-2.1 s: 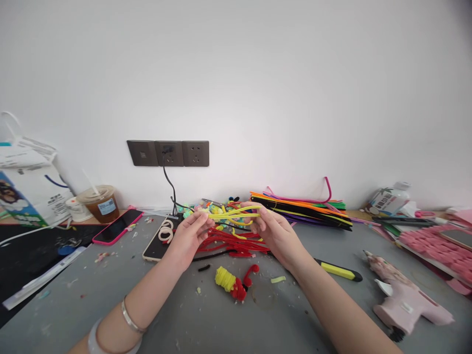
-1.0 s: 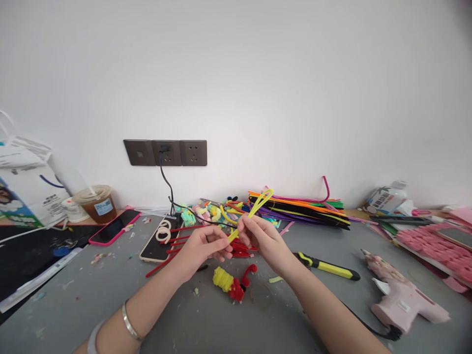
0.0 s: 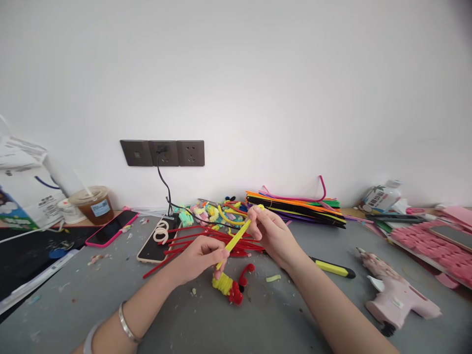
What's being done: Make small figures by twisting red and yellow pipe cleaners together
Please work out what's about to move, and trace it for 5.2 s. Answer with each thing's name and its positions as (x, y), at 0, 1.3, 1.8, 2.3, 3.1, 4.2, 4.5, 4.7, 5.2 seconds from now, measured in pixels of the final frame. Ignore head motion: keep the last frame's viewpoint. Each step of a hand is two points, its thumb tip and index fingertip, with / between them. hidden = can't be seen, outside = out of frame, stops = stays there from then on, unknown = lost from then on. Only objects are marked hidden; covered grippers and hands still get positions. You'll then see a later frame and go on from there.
yellow pipe cleaner: (239, 236) (202, 212) (198, 211) (183, 202) (189, 206) (203, 208) (207, 218) (234, 212) (231, 223)
yellow pipe cleaner piece: hidden hidden hidden hidden hidden (194, 207) (201, 210) (207, 227) (213, 258)
scissors with red and yellow handles: (231, 211) (220, 201) (248, 172) (220, 219) (219, 216) (219, 205) stops
left hand: (232, 251)/(218, 274) (202, 216)/(207, 229) (197, 216)/(204, 227) (182, 209)/(189, 217) (188, 214)/(193, 215) (198, 214)/(203, 225) (204, 217)/(212, 229) (214, 230)/(218, 236) (216, 234)/(219, 233)
right hand: (253, 206)/(251, 223) (226, 207)/(227, 202) (255, 155)/(236, 170) (211, 200)/(224, 239) (207, 201)/(222, 230) (216, 195)/(212, 201) (207, 191)/(210, 208) (239, 178)/(237, 199) (252, 202)/(245, 214)

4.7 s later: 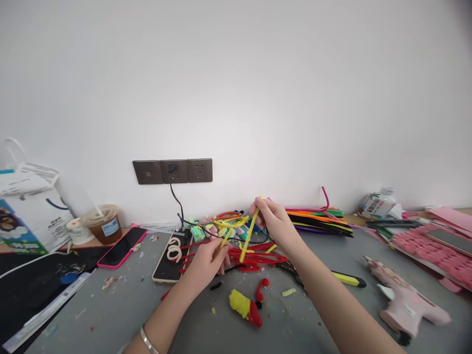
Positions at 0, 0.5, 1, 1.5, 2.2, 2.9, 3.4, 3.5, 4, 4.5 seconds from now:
yellow pipe cleaner: (251, 229) (246, 239) (249, 237) (250, 238) (252, 241) stops
yellow pipe cleaner piece: (223, 243) (232, 275) stops
left hand: (230, 246)/(232, 251) (233, 251)/(235, 249) (234, 246)/(236, 247) (239, 248)/(238, 256) (241, 247)/(237, 247) (238, 243)/(235, 249) (235, 240)/(232, 244) (236, 241)/(233, 244) (240, 249)/(236, 250) (242, 252)/(238, 255)
right hand: (254, 197)/(251, 215) (266, 218)/(258, 229) (247, 240)/(242, 242) (247, 241)/(248, 246) (250, 245)/(251, 246) (246, 246)/(246, 252) (246, 244)/(244, 249) (247, 244)/(244, 248) stops

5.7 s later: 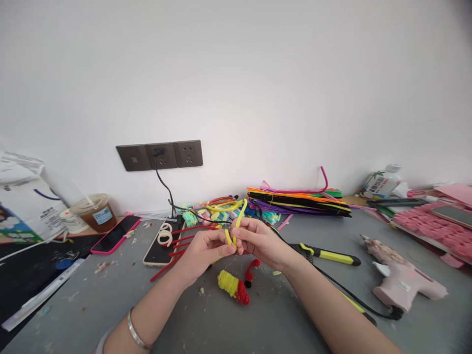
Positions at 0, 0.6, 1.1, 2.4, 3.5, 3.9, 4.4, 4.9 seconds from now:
yellow pipe cleaner: (237, 226) (235, 243) (236, 224) (229, 229) (225, 226) (230, 235) (234, 239) (236, 229)
left hand: (238, 247)/(236, 252) (243, 275)/(241, 279) (231, 236)/(227, 231) (218, 224)/(216, 222) (217, 222)/(216, 222) (234, 242)/(221, 237) (238, 249)/(219, 243) (235, 238)/(230, 249)
right hand: (233, 232)/(236, 237) (234, 260)/(236, 259) (231, 223)/(236, 229) (227, 226)/(230, 234) (227, 227)/(226, 228) (232, 232)/(235, 237) (234, 241)/(235, 242) (233, 231)/(238, 232)

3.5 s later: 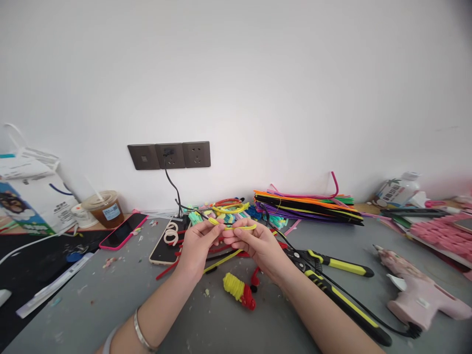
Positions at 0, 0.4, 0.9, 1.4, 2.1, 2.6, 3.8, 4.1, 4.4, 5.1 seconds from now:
yellow pipe cleaner: (232, 228) (238, 238) (242, 242) (244, 232) (242, 244) (237, 233) (229, 230) (230, 233) (230, 236) (233, 232)
left hand: (224, 224)/(223, 224) (242, 245)/(228, 239) (246, 252)/(226, 245) (242, 240)/(237, 251) (243, 258)/(228, 261) (235, 232)/(233, 230) (232, 229)/(229, 228) (234, 233)/(222, 231) (238, 236)/(225, 232) (231, 226)/(229, 226)
right hand: (235, 229)/(233, 230) (240, 235)/(242, 240) (242, 244)/(243, 245) (242, 234)/(246, 234) (240, 246)/(242, 242) (237, 240)/(243, 239) (239, 229)/(240, 230) (239, 229)/(240, 230) (236, 230)/(234, 227) (239, 227)/(241, 232)

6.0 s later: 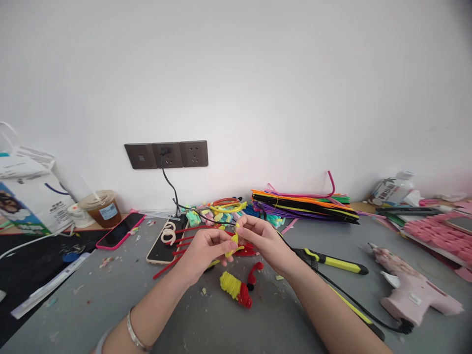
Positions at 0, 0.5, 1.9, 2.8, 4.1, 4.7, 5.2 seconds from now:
yellow pipe cleaner: (233, 241) (231, 241) (228, 243) (237, 246) (239, 260) (239, 252) (240, 254)
left hand: (242, 244)/(233, 251) (239, 240)/(231, 251) (236, 249)/(227, 245) (240, 247)/(243, 245) (246, 261)/(242, 263) (245, 254)/(243, 251) (246, 253)/(241, 251)
right hand: (237, 227)/(240, 233) (236, 235)/(236, 229) (232, 246)/(229, 244) (245, 243)/(252, 242) (253, 258)/(247, 265) (257, 252)/(251, 258) (248, 257)/(250, 257)

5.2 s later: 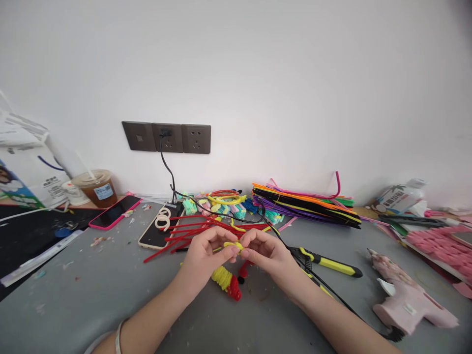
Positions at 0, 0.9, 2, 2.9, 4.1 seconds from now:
yellow pipe cleaner: (233, 246) (240, 246) (244, 240) (240, 246) (243, 245)
left hand: (240, 246)/(235, 243) (238, 242)/(230, 243) (242, 254)/(238, 243) (235, 246)/(235, 235) (241, 251)/(238, 259)
right hand: (241, 250)/(244, 250) (243, 248)/(248, 254) (251, 237)/(256, 250) (245, 251)/(254, 261) (245, 247)/(247, 254)

